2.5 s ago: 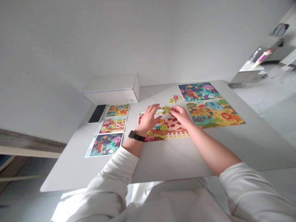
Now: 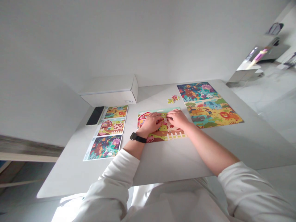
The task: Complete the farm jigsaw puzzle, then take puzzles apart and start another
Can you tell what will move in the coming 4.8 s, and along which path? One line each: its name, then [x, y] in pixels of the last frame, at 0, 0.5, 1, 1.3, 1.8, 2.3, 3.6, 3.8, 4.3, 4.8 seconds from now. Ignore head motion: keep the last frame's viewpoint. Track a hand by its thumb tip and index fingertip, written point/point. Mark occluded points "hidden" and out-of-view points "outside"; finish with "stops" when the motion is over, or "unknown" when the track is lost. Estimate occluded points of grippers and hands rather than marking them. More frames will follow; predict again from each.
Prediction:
red and white puzzle piece: [175, 98] [175, 98] [175, 98] [175, 98] [174, 98] [177, 95] [160, 114] [159, 114] [157, 113] [152, 118]
left hand: [161, 122]/[163, 120] [161, 122]/[163, 120] [151, 111]/[154, 110] [146, 110]/[148, 108] [148, 110]/[150, 108] [149, 110]/[151, 108] [156, 113]/[155, 116] [155, 113]/[154, 115] [152, 111]/[153, 114] [146, 110]/[146, 111]
right hand: [168, 118]/[166, 120] [168, 119]/[166, 121] [181, 102]/[179, 100] [178, 99]/[179, 97] [176, 100]/[178, 99] [178, 96]/[179, 95] [165, 111]/[165, 112] [165, 111]/[165, 110] [164, 116]/[160, 113] [162, 119]/[159, 117]

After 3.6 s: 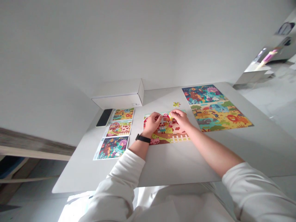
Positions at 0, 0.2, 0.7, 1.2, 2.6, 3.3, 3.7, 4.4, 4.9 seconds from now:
red and white puzzle piece: [166, 116] [165, 116] [163, 115] [158, 120] [160, 121] hidden hidden hidden hidden
yellow-green puzzle piece: [176, 104] [176, 104] [176, 104] [176, 104] [176, 104] [176, 104] [176, 104] [174, 110] [171, 116]
left hand: [162, 116]/[161, 118] [161, 115]/[160, 117] [159, 114]/[159, 116] [152, 112]/[152, 114] [157, 119]/[158, 117] [162, 121]/[163, 121] [162, 119]/[162, 121] [162, 118]/[163, 114] [169, 117]/[166, 119]
right hand: [170, 113]/[170, 115] [171, 114]/[170, 112] [170, 119]/[166, 115] [168, 121]/[165, 119] [166, 122]/[163, 122] [185, 103]/[184, 101] [178, 106]/[178, 102] [176, 109]/[177, 104] [172, 112]/[172, 111]

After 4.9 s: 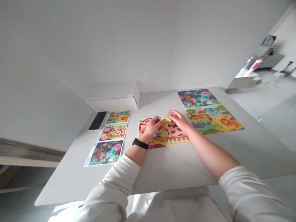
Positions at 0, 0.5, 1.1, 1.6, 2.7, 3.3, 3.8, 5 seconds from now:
yellow-green puzzle piece: [166, 120] [168, 114] [174, 118] [172, 120] [168, 120] [171, 120] stops
left hand: [165, 120]/[162, 122] [163, 118]/[162, 118] [166, 126]/[168, 120] [167, 130]/[170, 125] [164, 122]/[165, 120] [165, 127]/[167, 121] [168, 131]/[170, 124] [168, 131]/[169, 124]
right hand: [168, 116]/[168, 114] [171, 112]/[172, 114] [174, 116]/[175, 116] [174, 119]/[174, 118] [168, 121]/[168, 119] [173, 118]/[175, 116] [173, 119]/[174, 118] [176, 120]/[174, 121]

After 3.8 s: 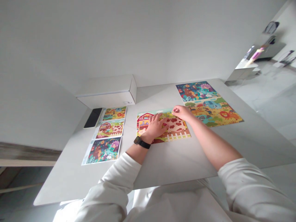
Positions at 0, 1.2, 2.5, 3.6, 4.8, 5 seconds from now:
farm jigsaw puzzle: [163, 126] [163, 126] [159, 113] [163, 97] stops
left hand: [167, 126]/[168, 119] [167, 126]/[168, 119] [145, 128]/[148, 125] [157, 115]/[158, 112] [158, 130]/[161, 127] [158, 130]/[161, 127]
right hand: [172, 114]/[173, 113] [174, 115]/[172, 115] [176, 121]/[172, 120] [173, 117]/[169, 112] [172, 128]/[169, 128] [172, 128]/[169, 128]

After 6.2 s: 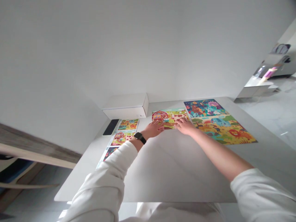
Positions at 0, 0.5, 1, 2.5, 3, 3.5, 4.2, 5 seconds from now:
farm jigsaw puzzle: [170, 119] [170, 143] [171, 144] [171, 146] [172, 147] [171, 148] [171, 149] [172, 151]
barn roof puzzle section: hidden hidden [155, 133] [159, 134] [159, 135] [159, 134] [160, 138] [161, 132]
left hand: [162, 129]/[164, 126] [154, 148]/[155, 139] [153, 128]/[150, 127] [158, 133]/[160, 129] [160, 129]/[158, 128] [159, 131]/[158, 130] [165, 133]/[167, 128] [163, 128]/[162, 123]
right hand: [175, 126]/[175, 123] [183, 142]/[180, 138] [181, 129]/[179, 124] [175, 130]/[174, 128] [174, 130]/[174, 128] [173, 131]/[173, 128] [172, 128]/[172, 126] [173, 129]/[174, 127]

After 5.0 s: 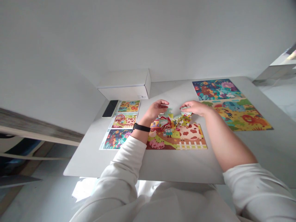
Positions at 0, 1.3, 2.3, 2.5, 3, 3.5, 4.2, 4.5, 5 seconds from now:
barn roof puzzle section: [165, 115] [167, 107] [172, 112] [172, 112] [172, 112] hidden hidden hidden hidden
red barn puzzle pieces: hidden hidden [159, 117] [159, 117] [159, 116] [166, 110] [169, 113] stops
red barn puzzle piece: hidden hidden hidden hidden hidden [153, 122] [153, 122] [152, 120] [159, 111]
left hand: [168, 110]/[167, 105] [164, 102]/[161, 99] [161, 111]/[162, 105] [157, 116]/[155, 107] [157, 118]/[157, 111] [166, 107]/[164, 102] [154, 112]/[153, 105] [154, 123]/[151, 118] [160, 110]/[155, 106]
right hand: [179, 112]/[180, 110] [181, 106]/[181, 105] [184, 107]/[182, 103] [184, 107]/[182, 105] [182, 108]/[180, 107] [168, 113]/[168, 111] [190, 105]/[191, 104] [193, 130]/[193, 122] [195, 131]/[193, 122]

